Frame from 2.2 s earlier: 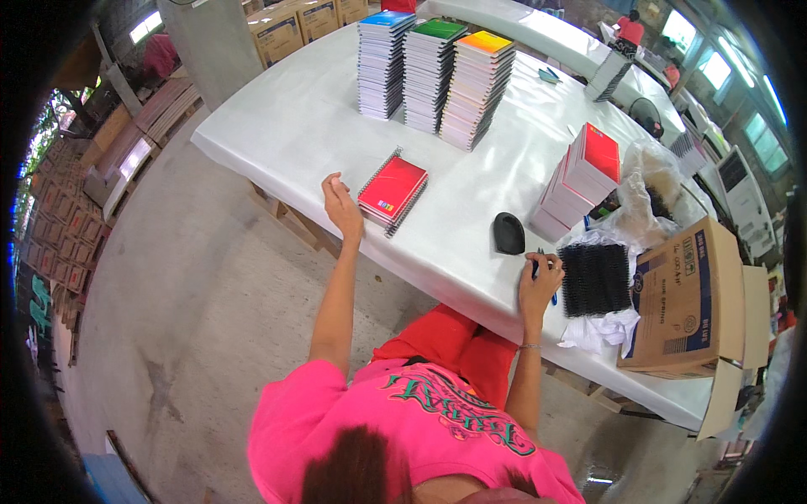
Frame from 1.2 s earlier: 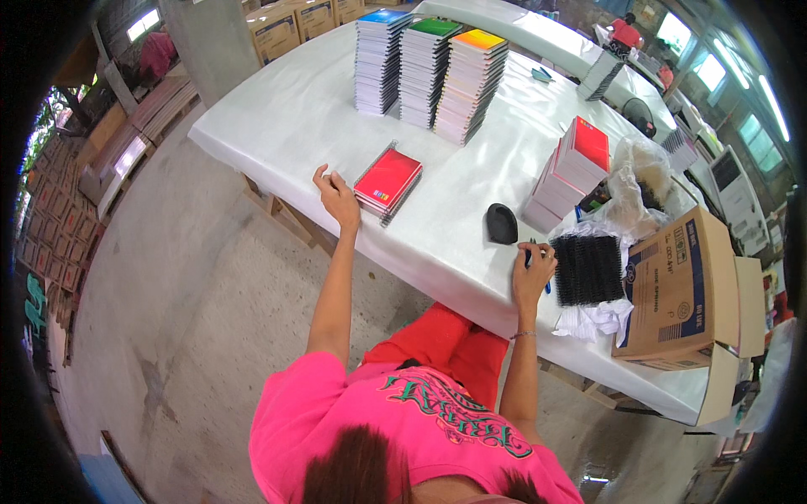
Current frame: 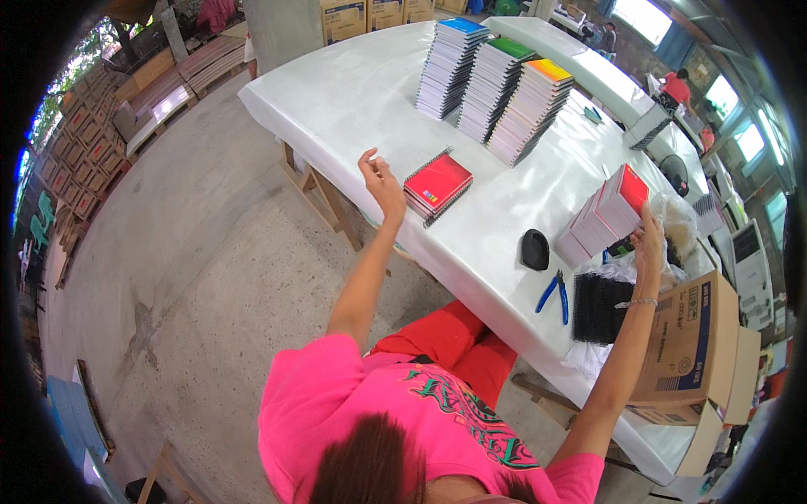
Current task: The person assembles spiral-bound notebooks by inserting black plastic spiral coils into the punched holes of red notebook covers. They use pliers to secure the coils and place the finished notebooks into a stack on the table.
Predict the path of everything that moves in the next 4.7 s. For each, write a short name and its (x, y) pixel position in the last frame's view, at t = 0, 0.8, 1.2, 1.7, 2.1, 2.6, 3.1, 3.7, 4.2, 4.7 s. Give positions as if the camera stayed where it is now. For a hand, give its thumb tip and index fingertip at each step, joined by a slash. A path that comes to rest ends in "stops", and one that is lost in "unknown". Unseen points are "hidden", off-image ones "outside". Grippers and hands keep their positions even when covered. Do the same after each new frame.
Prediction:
red notebook: (633, 190) (644, 209) (533, 262) (523, 286) (518, 272) (505, 266) stops
black spiral coil: hidden hidden hidden hidden hidden (619, 328) (630, 314) (546, 295) (547, 292) (546, 287)
left hand: (382, 159)/(379, 152) (557, 269)/(559, 261) (512, 260)/(526, 249) (510, 294)/(531, 283) (502, 264)/(519, 260) (523, 292)/(516, 268) (529, 289)/(518, 268) (526, 288)/(520, 270) (528, 287)/(521, 266) (522, 271)/(524, 256)
right hand: (643, 202)/(637, 205) (637, 237)/(652, 226) (542, 278)/(546, 262) (537, 300)/(538, 288) (546, 291)/(557, 276) (610, 326)/(617, 327) (627, 314)/(627, 307) (542, 297)/(545, 288) (543, 289)/(541, 290) (538, 281)/(542, 280)

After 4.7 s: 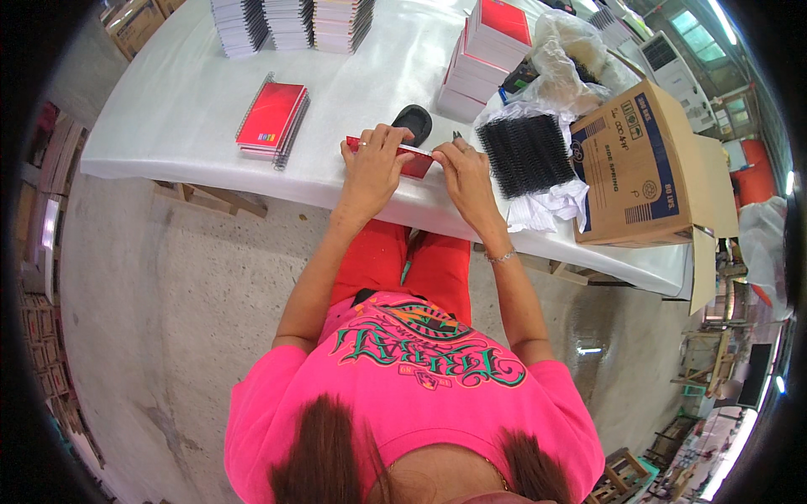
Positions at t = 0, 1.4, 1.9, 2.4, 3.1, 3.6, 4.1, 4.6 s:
black rubber pad: (411, 125) (422, 159) (425, 157) (427, 145) (434, 119) (425, 148) (406, 145) (399, 140)
red notebook: (392, 157) (374, 153) (382, 155) (387, 154) (404, 151) (395, 157) stops
black spiral coil: (446, 159) (426, 189) (440, 187) (427, 180) (425, 133) (424, 174) stops
left hand: (411, 155)/(405, 139) (390, 162)/(361, 124) (398, 166)/(359, 105) (401, 170)/(365, 102) (388, 148)/(383, 119) (379, 152)/(377, 123) (378, 152)/(381, 121) (379, 152)/(383, 120)
right hand: (433, 157)/(438, 154) (438, 157)/(439, 155) (433, 158)/(438, 158) (425, 162)/(440, 151) (453, 116)/(438, 122) (429, 150)/(432, 153) (415, 155)/(424, 150) (408, 153)/(420, 148)

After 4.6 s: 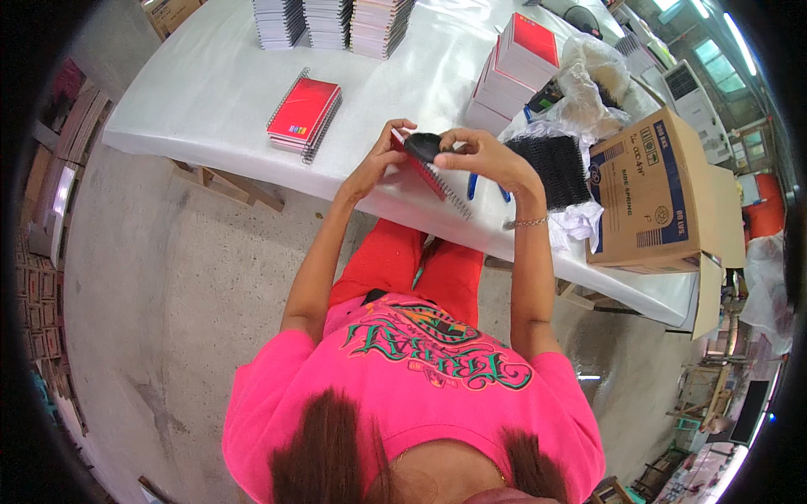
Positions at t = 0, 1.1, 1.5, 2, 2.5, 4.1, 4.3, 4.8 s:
blue-handled pliers: (482, 178) (496, 172) (414, 189) (405, 191) (458, 206) (489, 172) stops
black rubber pad: (425, 147) (442, 133) stops
red notebook: (419, 165) (427, 158) (430, 159) (430, 160) (420, 161) (306, 117) (306, 118) (309, 104)
black spiral coil: (440, 184) (437, 145) (438, 146) (435, 145) (420, 140) (325, 124) stops
left hand: (404, 158)/(411, 127) (403, 148)/(401, 137) (402, 155)/(405, 145) (396, 159)/(400, 149) (394, 154)/(392, 144) (338, 83)/(345, 93) (335, 84)/(343, 95) (343, 75)/(353, 72)
right hand: (433, 160)/(444, 157) (476, 181)/(501, 159) (404, 201)/(420, 164) (402, 202)/(407, 167) (450, 191)/(444, 173) (491, 164)/(496, 150) (538, 119)/(541, 110) (540, 48)/(539, 56)

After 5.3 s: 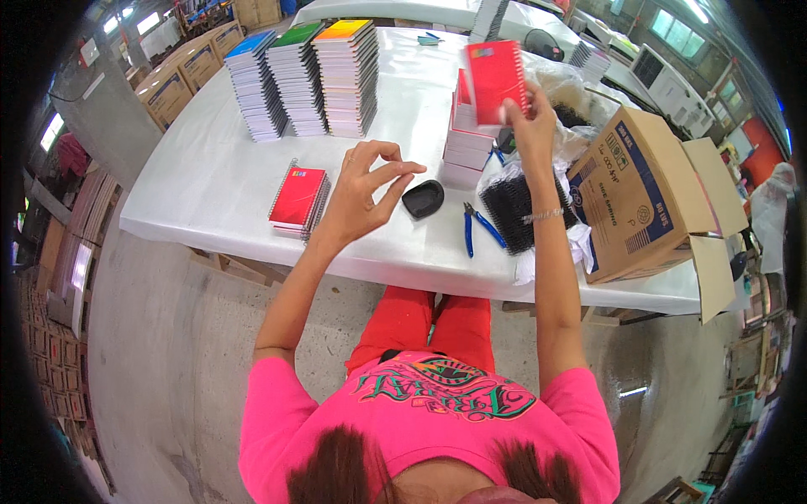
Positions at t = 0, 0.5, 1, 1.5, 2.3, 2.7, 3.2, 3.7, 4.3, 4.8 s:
red notebook: (497, 83) (425, 236) (422, 239) (406, 242) stops
black spiral coil: hidden hidden hidden (565, 218) (575, 205) (575, 198) (462, 241) (463, 244) stops
left hand: (404, 180)/(419, 170) (411, 243)/(430, 218) (412, 247)/(431, 232) (404, 252)/(414, 237) (450, 252)/(419, 239) (448, 248)/(424, 237) (445, 251)/(433, 239) stops
right hand: (505, 103)/(513, 88) (451, 234)/(446, 212) (552, 224)/(560, 217) (554, 223)/(561, 217) (570, 212)/(576, 209) (587, 201)/(583, 195) (459, 244)/(456, 234) (460, 245)/(456, 238) (462, 246)/(454, 245) (453, 250)/(454, 245)

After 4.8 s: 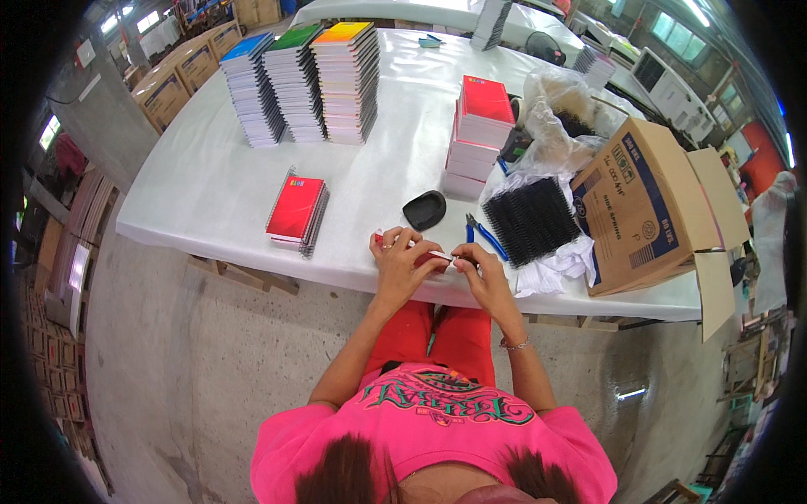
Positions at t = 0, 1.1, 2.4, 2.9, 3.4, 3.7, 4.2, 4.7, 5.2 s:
black rubber pad: (424, 210) (424, 210) (448, 246) (435, 234) (440, 231) (425, 250) (417, 229) (421, 218) (432, 223)
red notebook: (412, 252) (413, 249) (391, 244) (390, 244) (395, 242) (397, 247) (402, 245) (409, 243) (411, 243)
black spiral coil: (464, 263) (462, 251) (449, 273) (434, 273) (434, 262) (432, 267) (421, 252) (418, 237) (420, 234)
left hand: (442, 263)/(436, 252) (411, 246)/(401, 219) (399, 251)/(376, 221) (399, 253)/(375, 219) (406, 255)/(374, 203) (406, 258)/(380, 206) (408, 260)/(386, 209) (413, 249)/(389, 209) (384, 236)/(381, 231)
right hand: (455, 263)/(457, 258) (447, 248)/(450, 245) (475, 253)/(447, 245) (437, 255)/(432, 242) (443, 248)/(439, 240) (440, 260)/(432, 250) (426, 248)/(420, 235) (424, 228)/(429, 206) (473, 253)/(491, 225)

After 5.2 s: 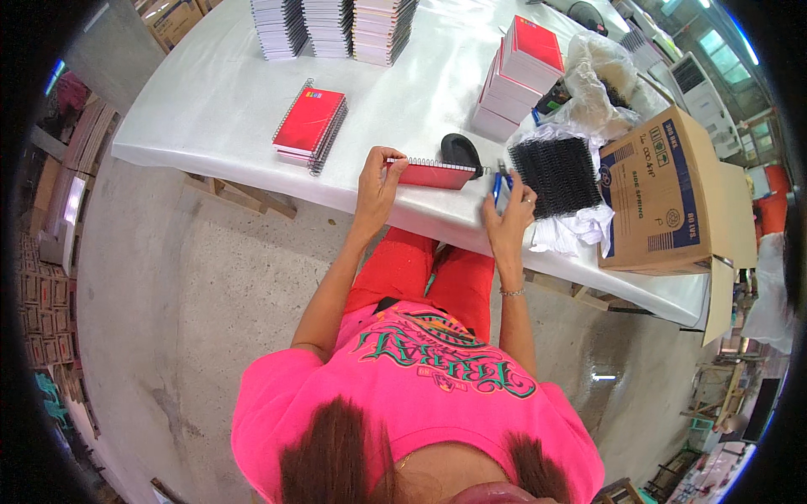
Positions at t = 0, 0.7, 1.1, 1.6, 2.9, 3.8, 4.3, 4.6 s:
blue-handled pliers: (502, 184) (407, 204) (402, 202) (411, 220) (496, 172) (518, 179) stops
red notebook: (430, 174) (432, 177) (429, 175) (428, 175) (307, 119) stops
red notebook: (538, 43) (538, 43) (538, 43) (538, 43) (538, 43) (530, 41) (566, 31) (442, 157)
black spiral coil: (441, 165) (439, 170) (434, 163) (429, 163) (290, 108) (294, 100) stops
left hand: (403, 161)/(399, 155) (397, 176)/(406, 163) (392, 175)/(402, 161) (392, 180)/(402, 163) (275, 122)/(273, 129) (264, 131)/(257, 132) (333, 113)/(327, 108) (423, 155)/(421, 127)
right hand: (492, 196)/(515, 172) (402, 227)/(413, 186) (398, 228)/(406, 189) (418, 213)/(401, 200) (481, 179)/(491, 162) (552, 50)/(544, 66) (569, 56)/(576, 50) (474, 163)/(467, 142)

